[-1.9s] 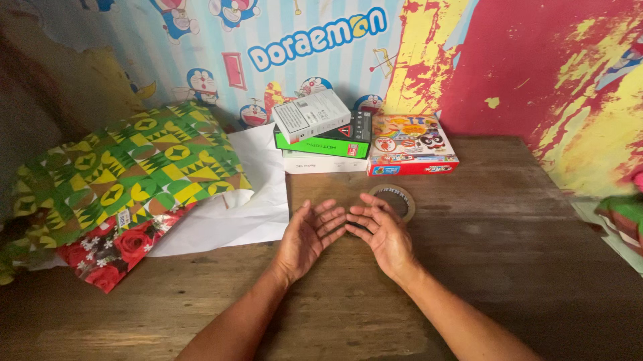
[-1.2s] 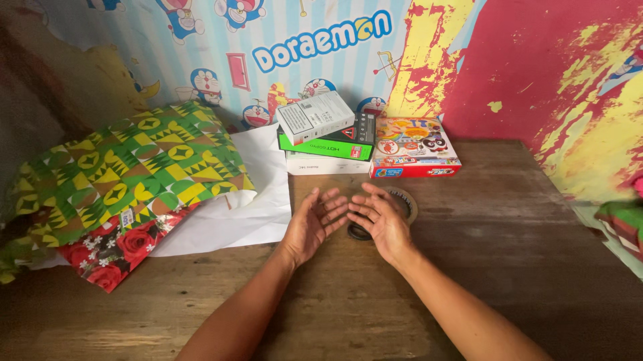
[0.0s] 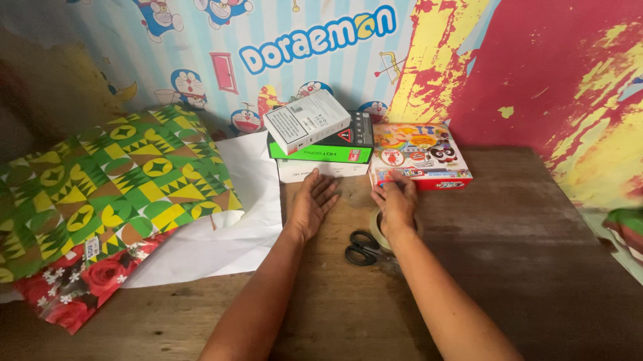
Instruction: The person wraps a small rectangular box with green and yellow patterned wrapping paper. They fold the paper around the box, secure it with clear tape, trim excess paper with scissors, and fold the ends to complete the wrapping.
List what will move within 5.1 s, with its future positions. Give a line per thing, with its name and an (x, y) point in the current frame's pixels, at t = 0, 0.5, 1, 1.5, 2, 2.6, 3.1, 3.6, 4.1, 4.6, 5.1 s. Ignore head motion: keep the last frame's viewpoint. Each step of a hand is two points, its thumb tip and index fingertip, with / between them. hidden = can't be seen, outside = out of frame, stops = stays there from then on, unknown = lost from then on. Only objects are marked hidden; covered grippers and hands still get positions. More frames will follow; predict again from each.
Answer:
green and yellow patterned wrapping paper: (116, 188) (116, 188) (116, 188) (107, 189) (201, 189) (185, 186) (119, 180) (201, 192) (258, 218) (337, 228) (325, 249)
pink rose wrapping paper: hidden hidden hidden (121, 229) (153, 247) (107, 317) stops
left hand: (313, 172)/(324, 176) (308, 197)/(312, 191) (202, 210)/(206, 215) (251, 228)/(242, 218) (270, 258)/(257, 232) (176, 209)/(155, 178) (168, 177)/(153, 163) (263, 246)/(265, 228) (309, 323)/(332, 313) (284, 246)/(255, 201) (297, 294)/(267, 262)
right hand: (386, 185)/(395, 175) (354, 219)/(354, 206) (374, 230)/(371, 222) (277, 236)/(279, 201) (339, 187)/(338, 177) (318, 214)/(317, 204) (250, 243)/(259, 200) (310, 218)/(311, 204) (385, 220)/(383, 205) (447, 197)/(446, 183) (429, 239)/(433, 234)

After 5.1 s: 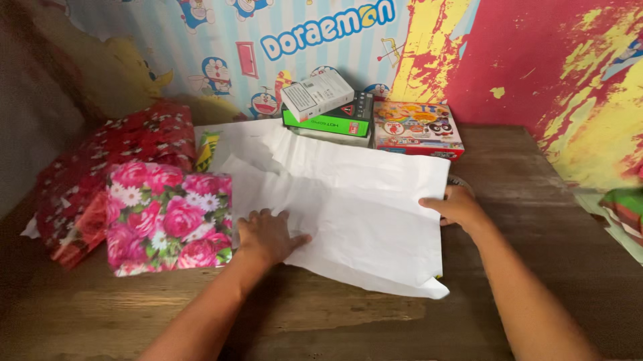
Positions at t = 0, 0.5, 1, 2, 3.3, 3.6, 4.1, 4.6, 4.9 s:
green and yellow patterned wrapping paper: (332, 206) (330, 200) (324, 202) (313, 194) (325, 186) stops
black and green phone box: (337, 117) (337, 117) (337, 117) (337, 117) (425, 88) (464, 85) (390, 164) (371, 196) (369, 198)
small white box with printed label: (316, 94) (316, 94) (316, 94) (316, 94) (340, 99) (387, 128) (414, 136) stops
black-handled scissors: hidden (446, 200) (433, 202) (453, 193) stops
left hand: (308, 240)/(282, 216) (344, 261)/(335, 222) (338, 263)/(329, 227) (359, 255)/(342, 221) (325, 113)/(305, 112) (374, 135)/(360, 136) (313, 151)/(328, 166) (338, 220)/(325, 214) (333, 215)/(326, 211)
right hand: (422, 203)/(427, 200) (441, 204)/(445, 194) (431, 205)/(433, 200) (392, 209)/(392, 195) (449, 129)/(447, 128) (480, 140)/(475, 139) (450, 170)/(433, 178) (421, 192)/(423, 185) (419, 194)/(424, 191)

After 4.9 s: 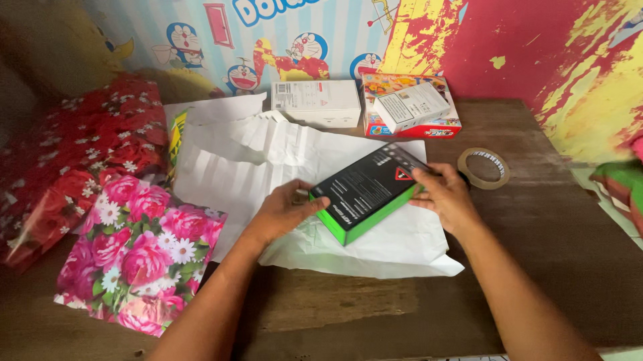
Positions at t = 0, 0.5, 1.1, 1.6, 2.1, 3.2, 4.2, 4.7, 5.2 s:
green and yellow patterned wrapping paper: (296, 180) (296, 180) (303, 181) (316, 174) (307, 177) (330, 202) (332, 211) stops
left hand: (325, 203)/(317, 196) (348, 283)/(345, 240) (349, 235)/(353, 222) (354, 225)/(358, 209) (353, 221)/(350, 213) (280, 215)/(281, 207) (355, 203)/(338, 168) (352, 196)/(333, 175) (348, 196)/(333, 174)
right hand: (418, 175)/(422, 170) (425, 189)/(428, 177) (417, 202)/(427, 170) (427, 192)/(419, 175) (445, 168)/(415, 173) (444, 201)/(437, 203) (427, 195)/(426, 200) (420, 189)/(425, 177) (368, 221)/(364, 190)

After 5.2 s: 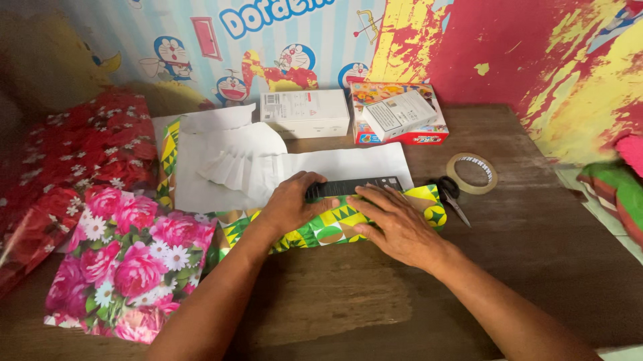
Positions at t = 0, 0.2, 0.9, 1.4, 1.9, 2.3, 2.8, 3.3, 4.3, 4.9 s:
left hand: (337, 204)/(322, 183) (337, 203)/(323, 182) (324, 209)/(293, 165) (322, 216)/(296, 173) (321, 214)/(304, 185) (321, 211)/(307, 185) (330, 174)/(320, 152) (329, 157)/(328, 153) (341, 210)/(337, 202) (338, 209)/(332, 205)
right hand: (358, 229)/(352, 198) (356, 228)/(350, 197) (346, 235)/(354, 184) (355, 239)/(360, 188) (357, 225)/(361, 190) (355, 222)/(360, 189) (347, 235)/(347, 203) (348, 231)/(348, 200) (392, 195)/(385, 174) (411, 206)/(390, 191)

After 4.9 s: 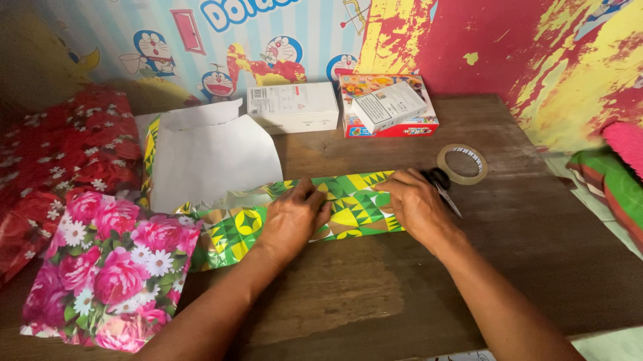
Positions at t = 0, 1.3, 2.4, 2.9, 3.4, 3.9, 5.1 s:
green and yellow patterned wrapping paper: (296, 216) (296, 215) (288, 199) (295, 197) (287, 197) (289, 196) (281, 197)
black-handled scissors: (441, 188) (441, 188) (441, 188) (441, 188) (441, 188) (441, 188) (389, 175)
left hand: (327, 206)/(320, 202) (346, 231)/(343, 194) (228, 223)/(255, 189) (323, 225)/(320, 176) (353, 213)/(355, 186) stops
right hand: (400, 200)/(378, 187) (363, 226)/(361, 195) (373, 212)/(369, 186) (373, 209)/(371, 183) (389, 195)/(390, 172) (462, 177)/(462, 164) (408, 176)/(411, 174)

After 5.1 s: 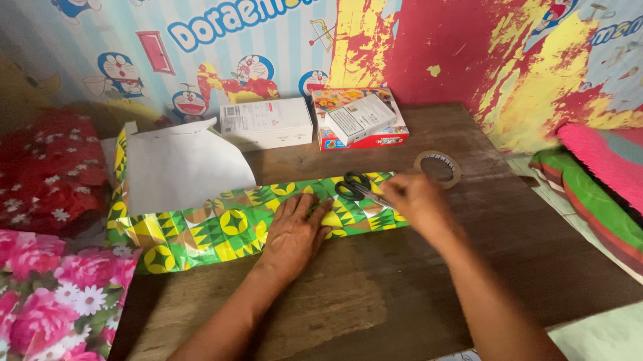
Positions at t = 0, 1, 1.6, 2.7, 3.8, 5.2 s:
black-handled scissors: (364, 191) (349, 183) stops
roll of clear tape: (437, 169) (367, 154) (323, 184) (342, 187) (334, 199) (316, 190)
left hand: (329, 230)/(331, 198) (329, 217)/(313, 172) (319, 211)/(300, 160) (334, 217)/(342, 210) (302, 219)/(318, 220) (313, 204)/(289, 154)
right hand: (384, 189)/(387, 187) (380, 185)/(379, 176) (347, 207)/(344, 195) (353, 172)/(351, 145) (367, 189)/(353, 180) (349, 215)/(340, 206)

